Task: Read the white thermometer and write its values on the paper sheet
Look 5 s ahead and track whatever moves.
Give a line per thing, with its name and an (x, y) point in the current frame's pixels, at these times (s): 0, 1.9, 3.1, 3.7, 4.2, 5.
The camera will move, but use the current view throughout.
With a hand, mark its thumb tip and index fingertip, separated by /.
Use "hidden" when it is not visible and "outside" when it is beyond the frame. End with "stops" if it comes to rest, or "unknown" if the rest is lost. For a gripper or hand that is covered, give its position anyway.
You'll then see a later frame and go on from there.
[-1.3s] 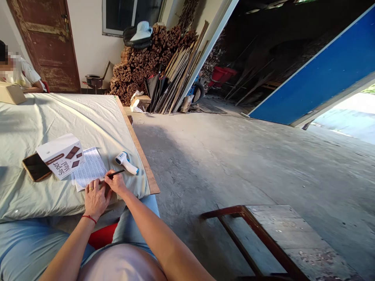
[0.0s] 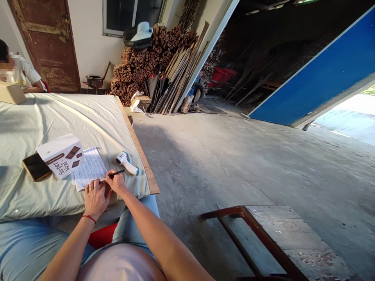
white infrared thermometer: (127, 163) (80, 173) (123, 161) (125, 164) stops
black pen: (115, 174) (97, 173) (97, 173) (101, 162) (116, 176) (115, 177)
left hand: (110, 189)/(107, 181) (57, 169)/(57, 169) (66, 176)/(47, 169) (106, 191)/(104, 181) stops
right hand: (106, 176)/(105, 177) (80, 177)/(81, 180) (120, 166)/(121, 161) (108, 169)/(107, 168) (107, 177)/(106, 178) (107, 178)/(106, 180)

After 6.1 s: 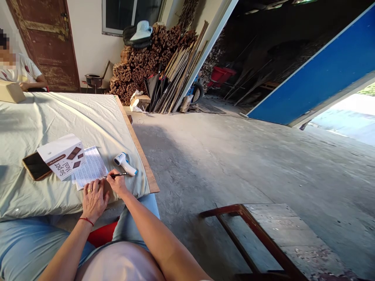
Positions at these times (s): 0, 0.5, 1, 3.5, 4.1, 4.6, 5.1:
white infrared thermometer: (125, 164) (125, 164) (125, 164) (81, 176) (98, 166) (127, 164) (127, 164)
black pen: (116, 175) (115, 175) (116, 175) (91, 170) (91, 170) (91, 170) (96, 165)
left hand: (106, 191)/(104, 180) (106, 191)/(104, 181) (107, 191)/(104, 181) (57, 171)/(56, 170) (59, 172)/(47, 167) (61, 176)/(50, 174) (102, 189)/(102, 181)
right hand: (108, 176)/(108, 178) (107, 176)/(108, 178) (108, 176)/(108, 178) (77, 180)/(82, 184) (96, 173)/(99, 166) (111, 166)/(110, 161) (107, 168)/(106, 169)

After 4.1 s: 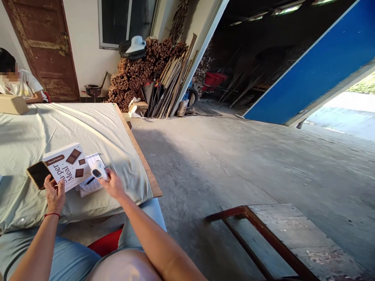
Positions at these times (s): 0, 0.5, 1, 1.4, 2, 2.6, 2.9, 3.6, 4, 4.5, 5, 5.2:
white infrared thermometer: (101, 173) (130, 170) stops
black pen: (92, 180) (92, 180) (100, 172) (125, 179) (117, 183) stops
left hand: (63, 181)/(51, 176) (65, 185)/(54, 183) (106, 196)/(105, 188) stops
right hand: (99, 180)/(102, 173) (113, 172)/(113, 168) (110, 174)/(108, 175) (109, 184)/(109, 184) stops

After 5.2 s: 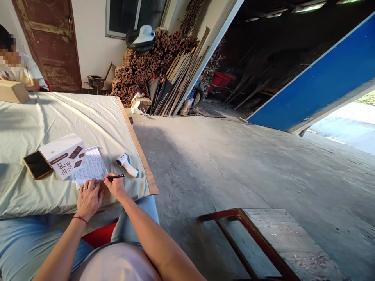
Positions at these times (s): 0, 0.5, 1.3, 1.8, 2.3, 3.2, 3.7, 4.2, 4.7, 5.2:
white infrared thermometer: (127, 165) (127, 165) (127, 165) (127, 165) (123, 160) (83, 174) (87, 174) (122, 161) (124, 168) (124, 168)
black pen: (114, 177) (114, 177) (125, 176) (90, 172) (90, 178) (90, 178) (90, 178) (90, 178) (108, 173) (121, 174)
white Super Meal box: (63, 156) (63, 156) (63, 156) (62, 154) (67, 157) (67, 157) (67, 157) (66, 157) (71, 161) (71, 161)
left hand: (101, 189)/(101, 181) (101, 189)/(102, 181) (101, 190)/(102, 182) (65, 171)/(50, 162) (60, 168)/(57, 167) (61, 169)/(58, 168) (67, 171)/(57, 165) (69, 173)/(55, 165) (102, 191)/(101, 182) (114, 192)/(110, 183)
right hand: (106, 178)/(105, 179) (106, 179)/(105, 180) (114, 174)/(112, 173) (97, 167)/(95, 168) (122, 167)/(124, 162) (78, 179)/(82, 181) (83, 176)/(85, 181) (117, 169)/(119, 163) (116, 175)/(116, 176) (112, 176)/(112, 176)

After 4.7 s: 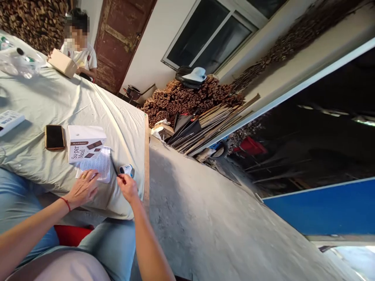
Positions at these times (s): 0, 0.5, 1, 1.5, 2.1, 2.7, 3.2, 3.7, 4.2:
black pen: (118, 173) (128, 180) (123, 181) (121, 181) (122, 181) (122, 181) (122, 181) (123, 181) (128, 184)
left hand: (96, 186)/(100, 177) (106, 192)/(107, 182) stops
right hand: (116, 178)/(115, 178) (112, 177)/(112, 177) (109, 178)/(108, 179) (109, 178)/(107, 178) (110, 178)/(108, 178) (110, 178)/(108, 179) (110, 178)/(109, 179) (111, 178)/(110, 179) (116, 177)/(114, 177)

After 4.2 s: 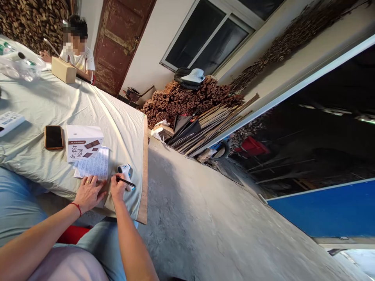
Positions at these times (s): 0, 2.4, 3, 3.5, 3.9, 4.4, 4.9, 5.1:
white infrared thermometer: (126, 174) (87, 166) (88, 166) (120, 167) (127, 172) stops
black pen: (125, 181) (87, 166) (87, 166) (87, 166) (90, 164) (107, 164) (118, 181) (116, 180)
left hand: (104, 191)/(105, 181) (76, 159)/(71, 152) (76, 159)/(70, 152) (74, 158)/(66, 146) (72, 160)/(59, 146) (102, 191)/(104, 183) stops
right hand: (114, 176)/(113, 177) (88, 169)/(86, 174) (90, 169)/(89, 175) (118, 170)/(120, 169) (113, 169)/(113, 164) (111, 172)/(110, 171) (108, 178)/(107, 180) (108, 178)/(107, 179)

